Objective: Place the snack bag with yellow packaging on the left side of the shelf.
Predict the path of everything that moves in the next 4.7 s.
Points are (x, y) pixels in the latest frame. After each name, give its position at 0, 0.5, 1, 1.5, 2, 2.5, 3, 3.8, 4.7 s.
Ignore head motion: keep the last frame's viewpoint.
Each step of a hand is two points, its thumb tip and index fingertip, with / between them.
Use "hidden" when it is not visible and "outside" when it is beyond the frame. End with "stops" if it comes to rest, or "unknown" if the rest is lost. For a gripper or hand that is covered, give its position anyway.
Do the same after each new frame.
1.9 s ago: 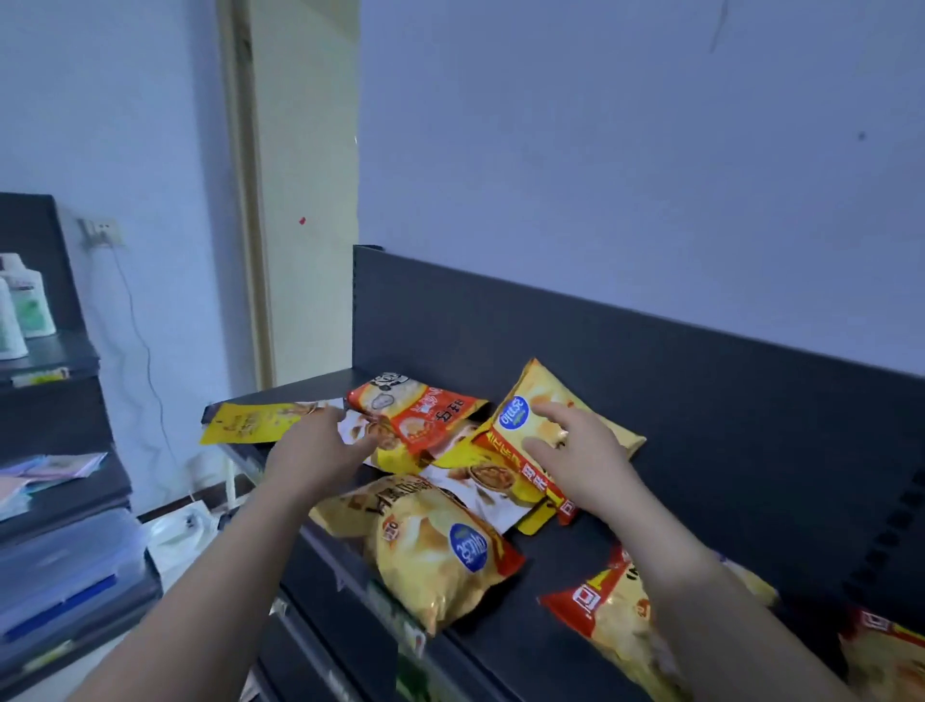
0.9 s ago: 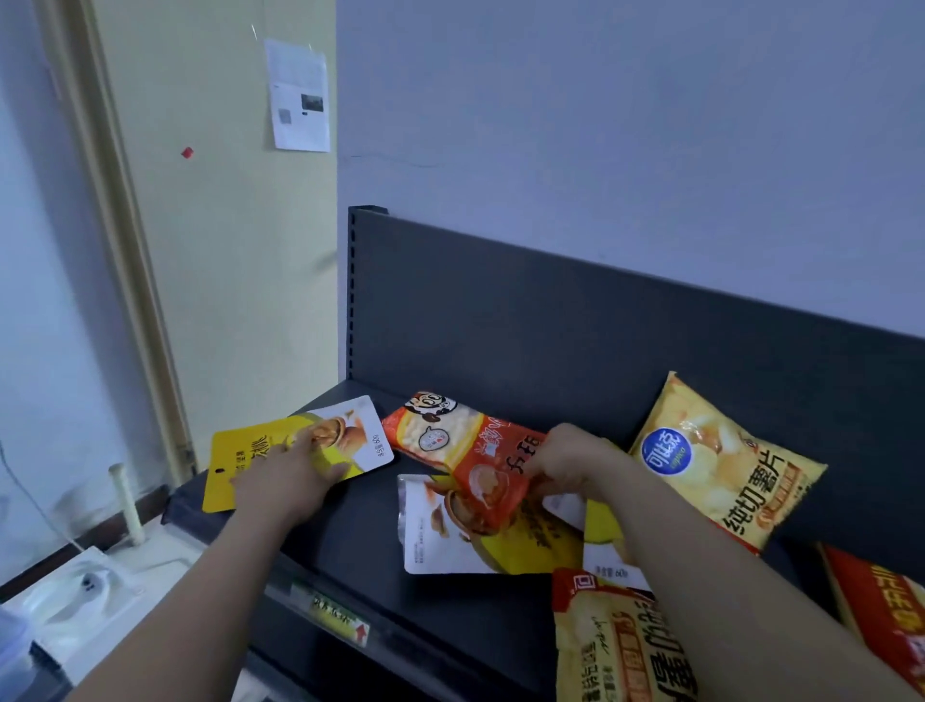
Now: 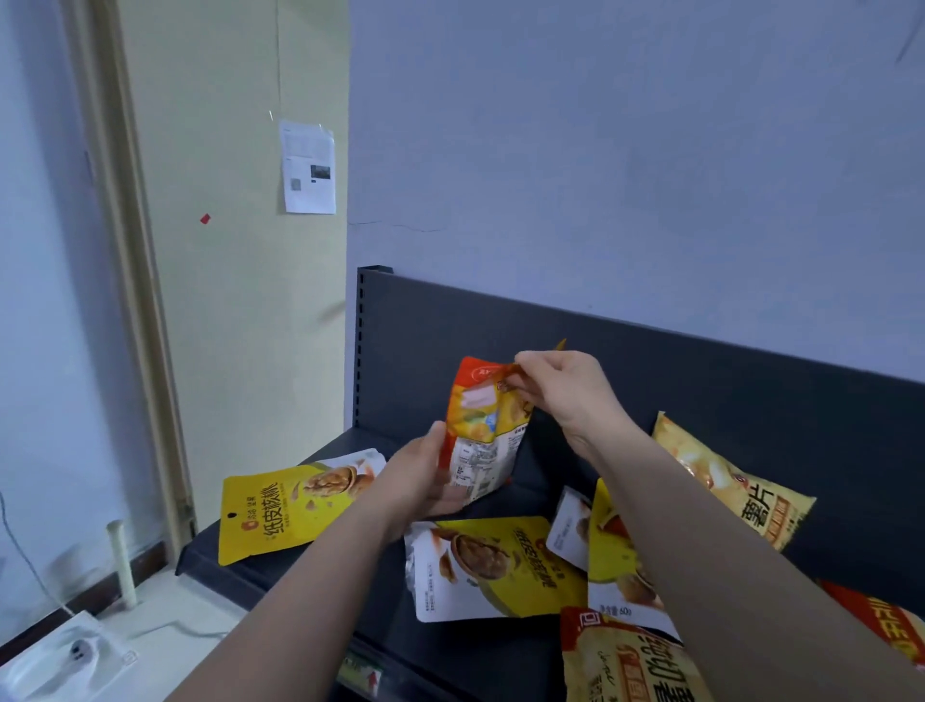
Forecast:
red mini-bun snack bag: (486, 431) (478, 455) (456, 497) (429, 522) stops
yellow potato chip bag: (629, 663) (629, 663) (629, 663) outside (619, 606) (537, 507) (532, 513) stops
yellow potato chip bag: (879, 615) (879, 615) (879, 615) (879, 615) (879, 615) (879, 615) outside outside (433, 431)
left hand: (448, 422)/(468, 457) (462, 436)/(467, 430) (435, 481)/(430, 447) outside/(621, 608) (680, 629)/(578, 522) (574, 518)/(544, 474) (878, 667)/(800, 577) outside (425, 407)/(418, 407)
right hand: (520, 358)/(512, 383) (517, 433)/(508, 443) (703, 505)/(693, 505) outside/(777, 701) (744, 605)/(733, 581) (654, 566)/(654, 522) outside outside (458, 414)/(470, 388)

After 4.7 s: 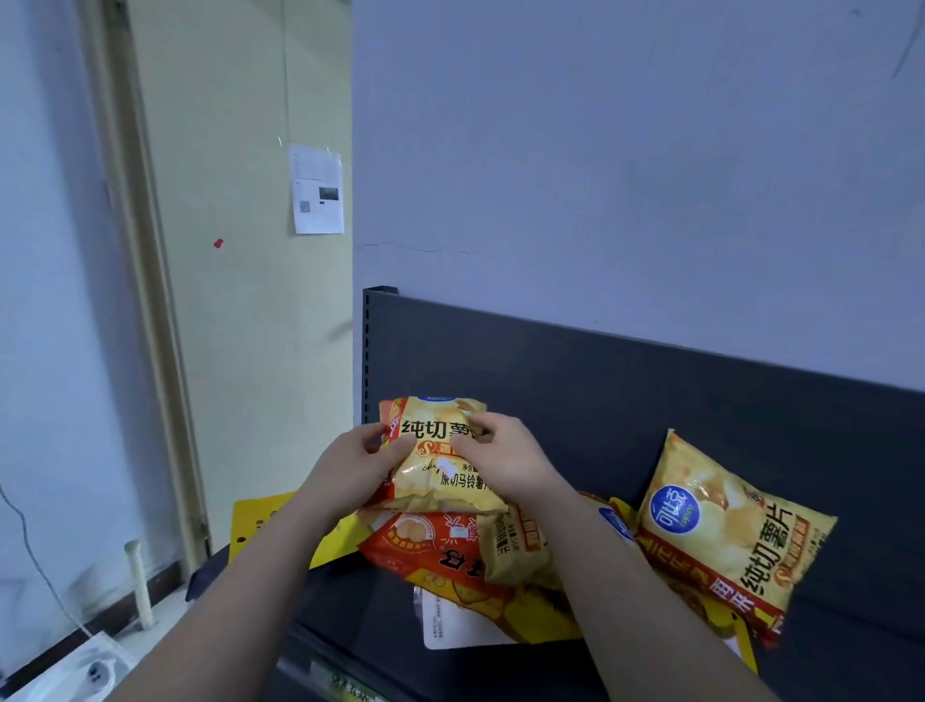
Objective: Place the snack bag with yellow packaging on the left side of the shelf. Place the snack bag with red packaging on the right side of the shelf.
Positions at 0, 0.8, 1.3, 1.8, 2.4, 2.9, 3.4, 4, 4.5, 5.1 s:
yellow potato chip bag: (431, 452) (407, 488) stops
yellow potato chip bag: outside outside outside outside outside outside outside (752, 515) (507, 435) (469, 410)
yellow potato chip bag: outside outside outside outside outside outside outside (880, 540) (620, 479) (612, 475)
left hand: (417, 431)/(410, 431) (477, 424)/(453, 389) outside outside outside outside outside (744, 485)/(611, 440) (511, 425)/(465, 412) (619, 442)/(576, 384)
right hand: (450, 438)/(463, 410) (517, 452)/(530, 413) outside outside outside outside outside outside/(915, 461) (624, 446)/(654, 407) (675, 467)/(705, 418)

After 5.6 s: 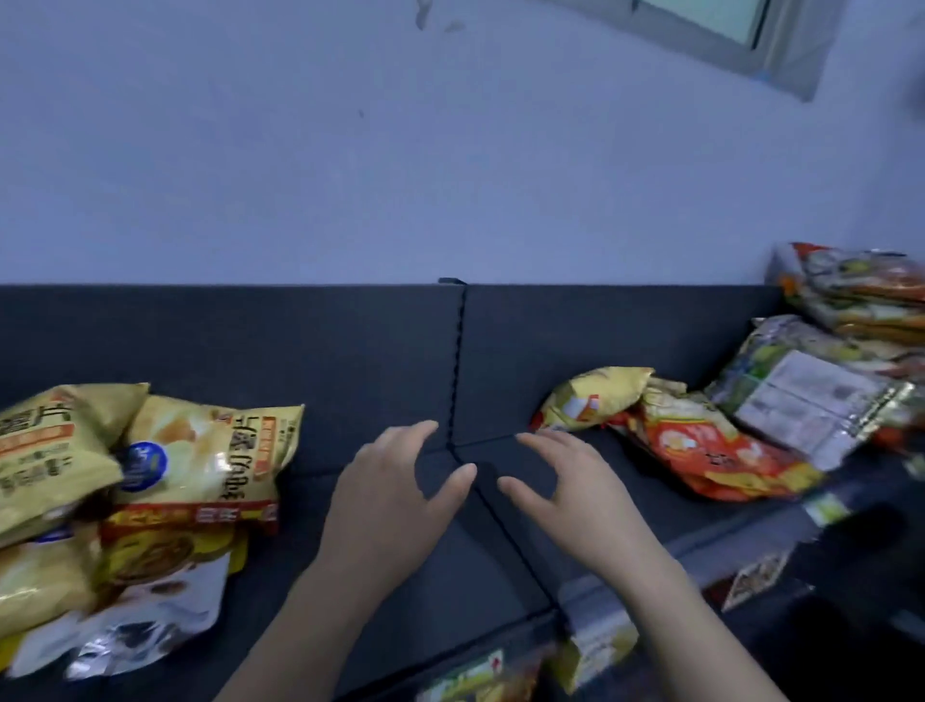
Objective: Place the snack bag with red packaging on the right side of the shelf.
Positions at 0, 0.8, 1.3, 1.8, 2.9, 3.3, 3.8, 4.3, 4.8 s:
red mini-bun snack bag: (694, 441) (694, 441) (730, 447) (733, 446) (734, 452) (741, 454) (755, 453) (816, 410) (750, 418)
red mini-bun snack bag: (759, 456) (759, 456) (759, 456) (759, 456) (759, 456) (775, 455) (790, 445) (839, 414) (815, 389)
left hand: (473, 458)/(439, 408) (737, 450)/(683, 435) (738, 453)/(687, 436) (748, 460)/(700, 437) (742, 467)/(702, 451) (739, 469)/(709, 445) (742, 458)/(725, 435) (795, 407)/(781, 383) (725, 418)/(713, 388)
right hand: (498, 473)/(513, 421) (789, 477)/(800, 458) (783, 457)/(795, 445) (782, 461)/(792, 444) (781, 466)/(780, 463) (778, 461)/(784, 437) (791, 446)/(789, 428) (838, 399)/(832, 382) (773, 361)/(763, 329)

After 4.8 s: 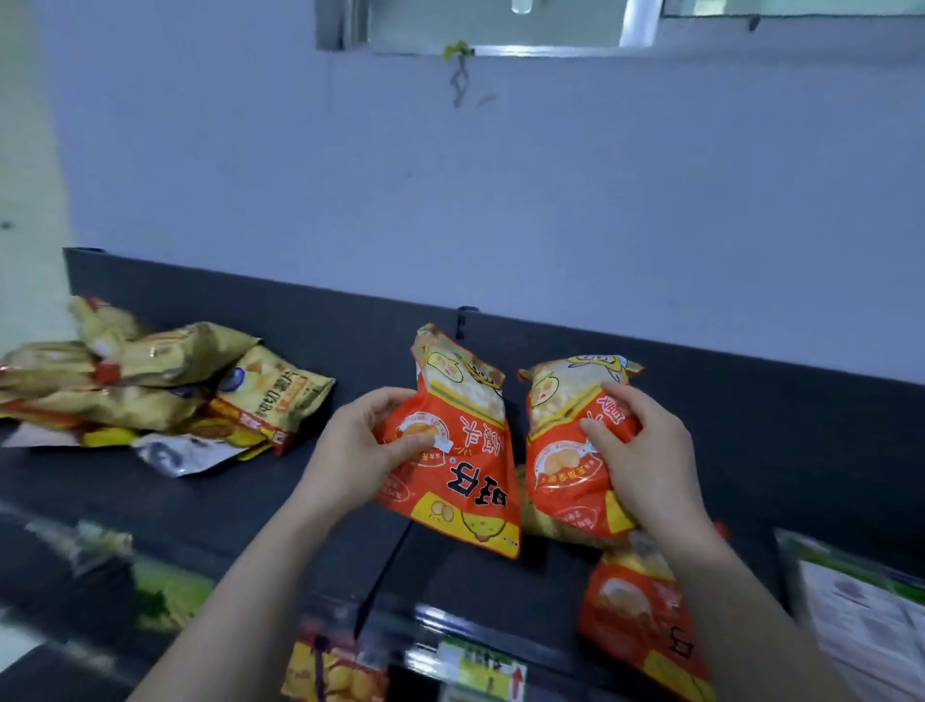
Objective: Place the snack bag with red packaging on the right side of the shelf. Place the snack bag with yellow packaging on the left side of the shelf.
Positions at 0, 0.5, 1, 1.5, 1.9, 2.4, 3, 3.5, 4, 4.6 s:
red mini-bun snack bag: (455, 446) (64, 400) outside outside outside (59, 312) (172, 373) (147, 363) stops
red mini-bun snack bag: (578, 446) (214, 365) (72, 314) (121, 347) (137, 395) stops
red mini-bun snack bag: (647, 615) (647, 615) (647, 615) (647, 615) (647, 615) (647, 615) (647, 615) (647, 615) (647, 615) (598, 571)
left hand: (435, 438)/(427, 402) outside outside outside outside outside (12, 315)/(24, 304) (57, 316)/(82, 294) (318, 415)/(339, 389) (504, 530)/(515, 447)
right hand: (588, 411)/(603, 374) (197, 329)/(213, 296) (37, 269)/(57, 246) (88, 302)/(101, 300) (52, 313)/(84, 300) (36, 278)/(62, 281) (63, 323)/(88, 325) (113, 337)/(150, 324) (393, 450)/(429, 438) (595, 561)/(664, 557)

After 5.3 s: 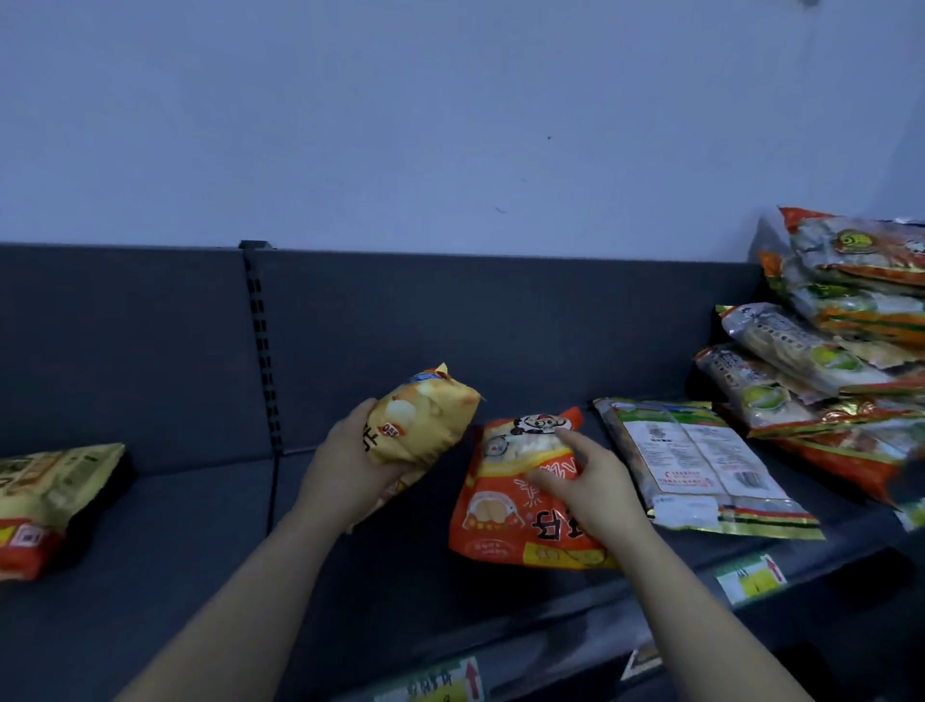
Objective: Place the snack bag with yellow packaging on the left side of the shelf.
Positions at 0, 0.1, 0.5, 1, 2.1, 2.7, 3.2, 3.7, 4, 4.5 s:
yellow potato chip bag: (416, 427) (400, 428) (95, 469) hidden outside outside outside hidden hidden hidden
red mini-bun snack bag: (528, 489) (519, 487) (323, 486) outside outside outside stops
left hand: (413, 464)/(396, 413) (397, 470)/(376, 414) (44, 616)/outside unknown
right hand: (525, 472)/(554, 424) (520, 468)/(547, 418) (310, 489)/(342, 397) outside outside outside outside outside/(603, 667) outside/(750, 624) (756, 524)/(779, 495)

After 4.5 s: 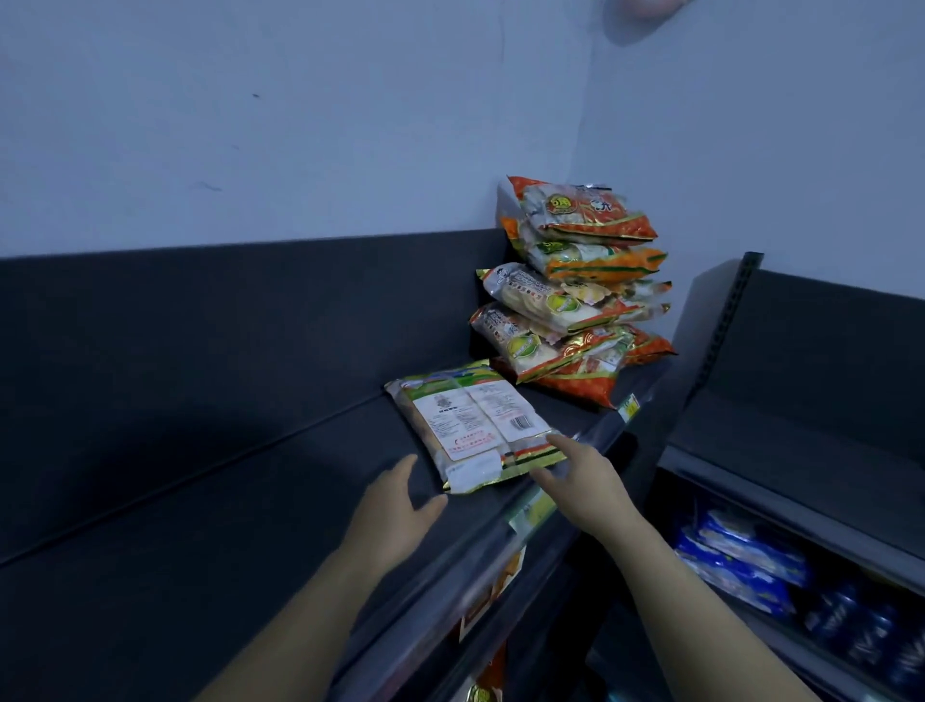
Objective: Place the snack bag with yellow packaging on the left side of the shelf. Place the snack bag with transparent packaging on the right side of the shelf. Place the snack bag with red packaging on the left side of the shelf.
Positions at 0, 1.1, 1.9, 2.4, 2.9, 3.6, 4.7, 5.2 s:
transparent rice cracker bag: (474, 423) (386, 373) (306, 403) (344, 380) (329, 397) (270, 456) (420, 420) (471, 419)
left hand: (447, 494)/(411, 449) (378, 449)/(358, 423) (279, 479)/(259, 448) (315, 471)/(256, 434) (362, 420)/(307, 390) (234, 447)/(228, 432) (391, 409)/(371, 413) (484, 282)/(451, 280)
right hand: (533, 466)/(548, 434) (454, 409)/(452, 388) (372, 439)/(367, 405) (385, 424)/(393, 403) (370, 453)/(361, 408) (323, 413)/(310, 392) (447, 383)/(453, 372) (567, 255)/(563, 242)

